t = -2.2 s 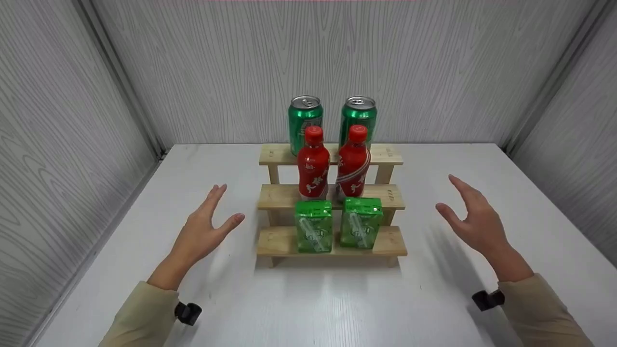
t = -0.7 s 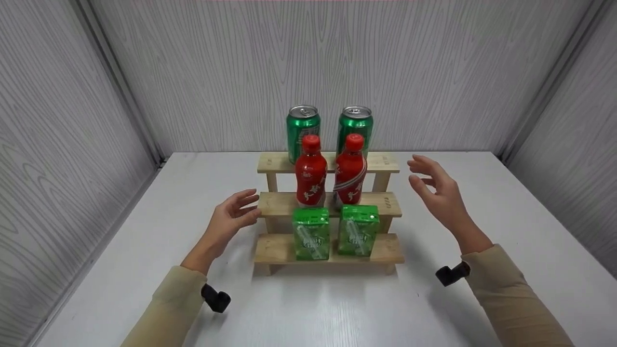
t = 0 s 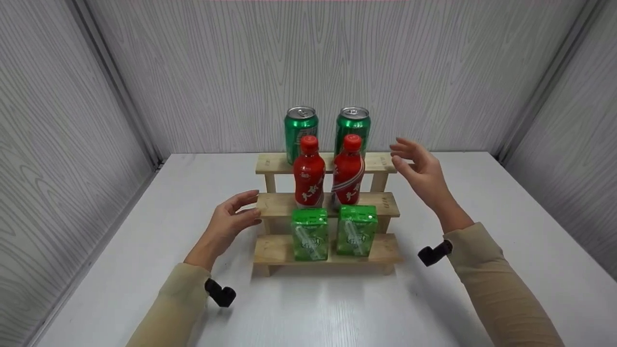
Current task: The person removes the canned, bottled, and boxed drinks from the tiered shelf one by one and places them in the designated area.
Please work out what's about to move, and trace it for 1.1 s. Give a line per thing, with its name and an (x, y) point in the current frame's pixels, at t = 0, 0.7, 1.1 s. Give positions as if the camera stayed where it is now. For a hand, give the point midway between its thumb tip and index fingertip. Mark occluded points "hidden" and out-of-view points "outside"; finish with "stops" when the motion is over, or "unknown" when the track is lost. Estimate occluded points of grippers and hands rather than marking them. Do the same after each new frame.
right hand: (390, 145) (369, 129) (362, 128)

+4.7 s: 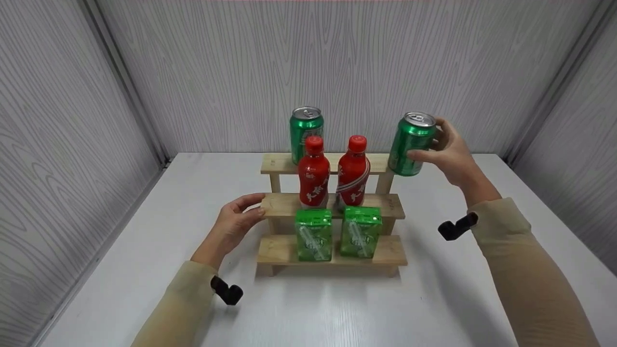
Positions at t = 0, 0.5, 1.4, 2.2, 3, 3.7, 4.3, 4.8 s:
green soda can: (412, 145) (434, 157) (438, 196) (434, 209) stops
right hand: (410, 133) (434, 145) (437, 184) (433, 195) (439, 193) (444, 156) (418, 130) (393, 112)

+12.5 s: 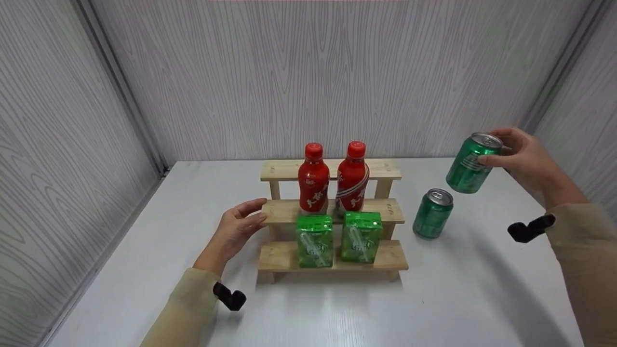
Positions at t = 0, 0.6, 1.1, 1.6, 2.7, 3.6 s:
green soda can: (473, 164) (483, 181) (480, 203) (473, 214) stops
right hand: (477, 143) (487, 162) (481, 184) (475, 196) (478, 167) (423, 160)

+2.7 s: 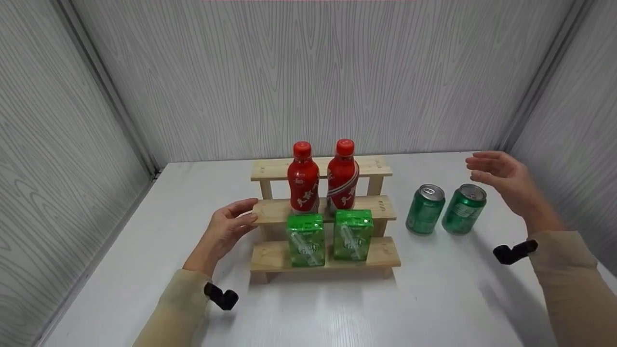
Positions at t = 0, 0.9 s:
right hand: (468, 162) (413, 157)

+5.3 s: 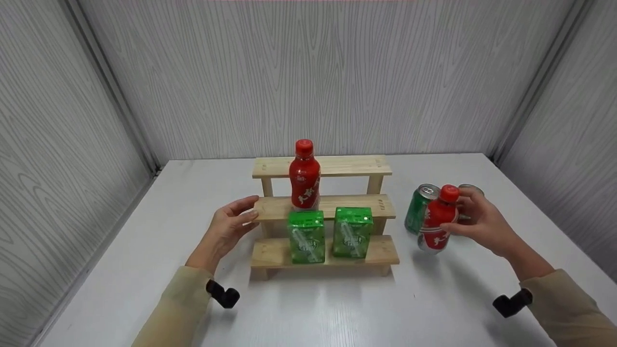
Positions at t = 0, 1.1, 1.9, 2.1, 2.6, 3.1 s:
red drink bottle: (439, 221) (439, 234) stops
right hand: (440, 204) (442, 218) (453, 207) (456, 200) (451, 184) (431, 172)

